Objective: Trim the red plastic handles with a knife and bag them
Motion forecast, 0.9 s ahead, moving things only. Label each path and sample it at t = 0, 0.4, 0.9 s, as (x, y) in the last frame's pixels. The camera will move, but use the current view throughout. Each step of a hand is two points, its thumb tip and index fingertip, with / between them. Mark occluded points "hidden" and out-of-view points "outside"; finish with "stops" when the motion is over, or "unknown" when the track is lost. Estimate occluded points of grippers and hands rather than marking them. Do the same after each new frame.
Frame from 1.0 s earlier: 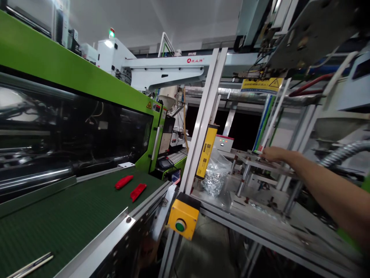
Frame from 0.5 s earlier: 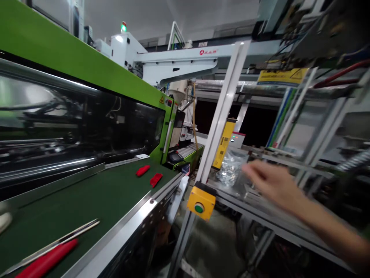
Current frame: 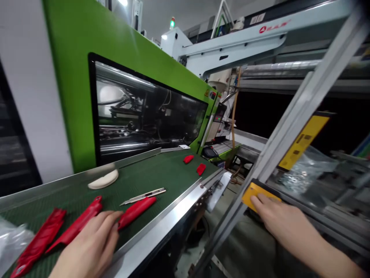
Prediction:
right hand: (268, 212)/(258, 213) (200, 176)/(199, 170) (188, 169)/(189, 163)

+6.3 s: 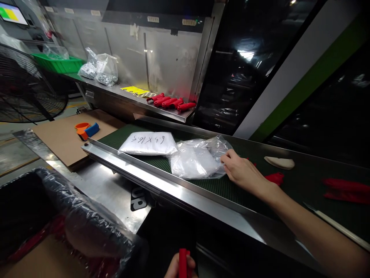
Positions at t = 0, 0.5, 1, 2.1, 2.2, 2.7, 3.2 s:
small clear plastic bag: hidden hidden (228, 245) outside outside outside outside
right hand: (223, 169)/(222, 165) (221, 173)/(225, 173) (245, 261)/(240, 274) unknown

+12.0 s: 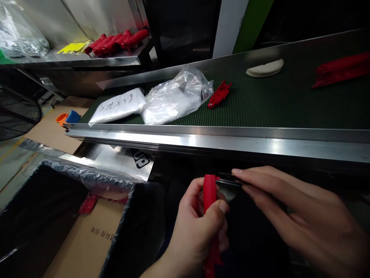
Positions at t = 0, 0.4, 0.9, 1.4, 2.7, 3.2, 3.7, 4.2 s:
red plastic handle: (210, 222) (208, 224) (208, 226) (209, 227) (202, 216) (198, 201) (199, 214) (200, 218)
white-handled trimming knife: (263, 191) (252, 190) (249, 188) (250, 189) (257, 226) (260, 212) (263, 196) (253, 189)
left hand: (228, 198)/(219, 191) (204, 187)/(217, 191) (203, 189)/(217, 193) (206, 190)/(219, 195) (194, 177)/(214, 176) (193, 164)/(208, 163) (218, 190)/(210, 176) (222, 200)/(213, 189)
right hand: (255, 195)/(235, 177) (249, 193)/(225, 177) (248, 204)/(223, 184) (247, 204)/(223, 183) (249, 234)/(222, 218) unknown

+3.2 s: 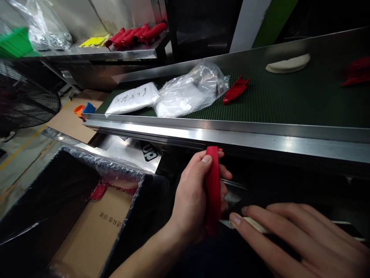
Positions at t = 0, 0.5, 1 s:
red plastic handle: (213, 189) (213, 201) (215, 205)
white-handled trimming knife: (282, 202) (288, 185) (275, 181)
left hand: (210, 153)/(224, 154) (235, 179)/(225, 167) (239, 189)/(228, 180)

